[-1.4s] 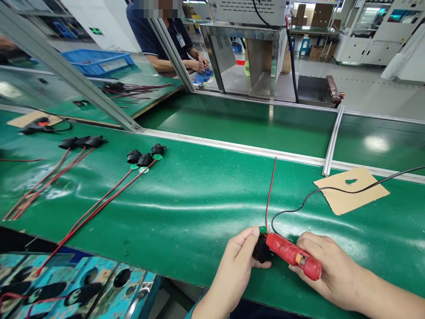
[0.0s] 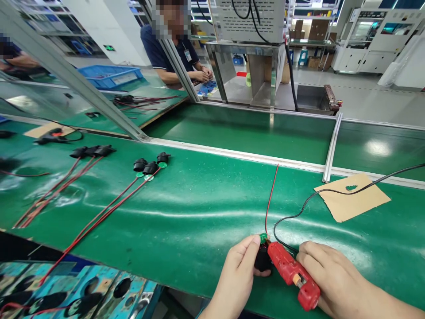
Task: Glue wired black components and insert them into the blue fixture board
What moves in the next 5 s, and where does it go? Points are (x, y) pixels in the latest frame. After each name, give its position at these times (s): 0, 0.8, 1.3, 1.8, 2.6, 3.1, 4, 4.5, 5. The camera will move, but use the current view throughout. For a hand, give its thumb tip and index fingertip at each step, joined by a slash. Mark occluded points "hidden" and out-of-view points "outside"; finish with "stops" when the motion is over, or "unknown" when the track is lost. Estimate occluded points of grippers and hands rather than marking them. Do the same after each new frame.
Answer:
red hot glue gun: (292, 273) (293, 271) (293, 271) (294, 271) (380, 247) (412, 240) stops
black component with red wire: (263, 257) (263, 253) (263, 256) (263, 255) (259, 254) (263, 269) (256, 279) (254, 278) (256, 282)
left hand: (264, 233)/(271, 246) (262, 239)/(262, 257) (262, 239)/(265, 257) (262, 238)/(264, 255) (257, 234)/(266, 243) (261, 250)/(272, 257) (258, 286)/(261, 269) (260, 283)/(261, 268) (256, 280)/(266, 271)
right hand: (306, 274)/(302, 281) (308, 275)/(296, 274) (310, 275)/(294, 274) (308, 274)/(296, 274) (358, 260)/(353, 250) unknown

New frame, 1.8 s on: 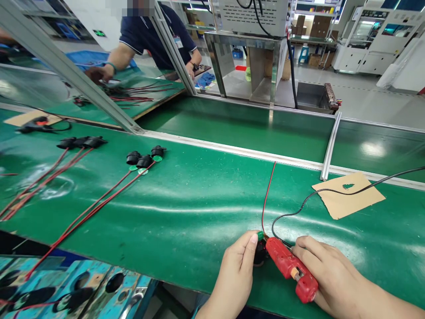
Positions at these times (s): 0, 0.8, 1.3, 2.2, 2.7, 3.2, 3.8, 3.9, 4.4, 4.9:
red hot glue gun: (291, 267) (374, 244) (403, 238) stops
black component with red wire: (260, 251) (256, 250) (260, 265) (253, 275) (251, 274) (253, 278) (252, 281) (252, 281) (251, 280) (247, 272)
left hand: (260, 235)/(261, 252) (255, 231)/(264, 240) (259, 246)/(269, 253) (255, 281)/(258, 265) (257, 279)/(259, 264) (253, 275)/(263, 267) (249, 280)/(258, 268) (249, 281)/(257, 268) (252, 278)/(260, 268) (248, 267)/(254, 251)
right hand: (305, 270)/(293, 270) (353, 257)/(349, 247) unknown

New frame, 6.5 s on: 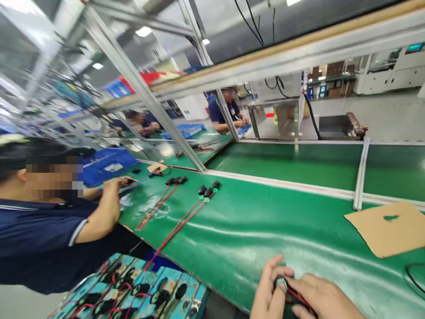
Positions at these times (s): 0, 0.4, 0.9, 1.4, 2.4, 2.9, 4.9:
black component with red wire: (281, 285) (283, 277) (277, 278) (268, 268) (268, 270) (269, 260) hidden
left hand: (286, 275)/(283, 256) (282, 273)/(288, 269) (277, 274)/(284, 268) (272, 263)/(277, 257) (273, 266)/(273, 244) (273, 260)/(271, 240) unknown
right hand: (302, 307)/(287, 294) (300, 297)/(291, 298) (294, 309)/(287, 305) (301, 311)/(286, 277) (311, 295)/(302, 285) (289, 314)/(284, 273) (210, 304)/(209, 285)

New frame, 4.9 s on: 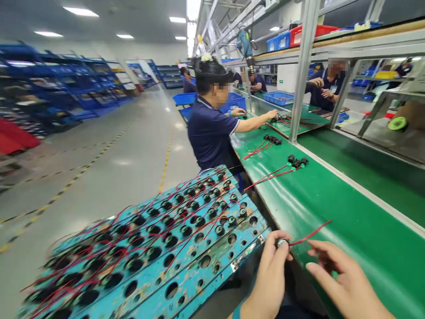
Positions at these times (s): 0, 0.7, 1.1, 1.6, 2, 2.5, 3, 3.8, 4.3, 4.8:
black component with red wire: hidden (299, 222) (291, 271) (210, 260) (211, 245) hidden hidden hidden hidden hidden
right hand: (312, 267)/(308, 249) (300, 227)/(296, 207) (287, 267)/(271, 233) (208, 271)/(198, 261) (203, 252)/(194, 247) unknown

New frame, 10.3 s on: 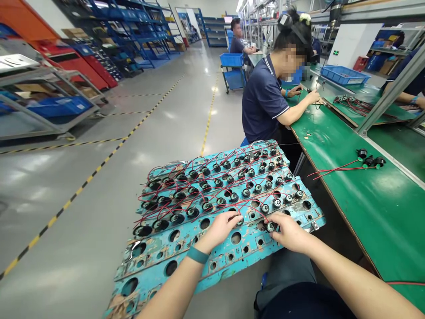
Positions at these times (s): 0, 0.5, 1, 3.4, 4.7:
black component with red wire: (272, 227) (266, 225) (273, 214) hidden (248, 225)
left hand: (244, 216)/(241, 220) (234, 212)/(232, 204) (237, 197)/(246, 188) (323, 226)/(333, 215) (263, 276)/(255, 268)
right hand: (275, 234)/(263, 225) (270, 232)/(259, 223) (271, 222)/(266, 211) outside (308, 228)/(308, 219)

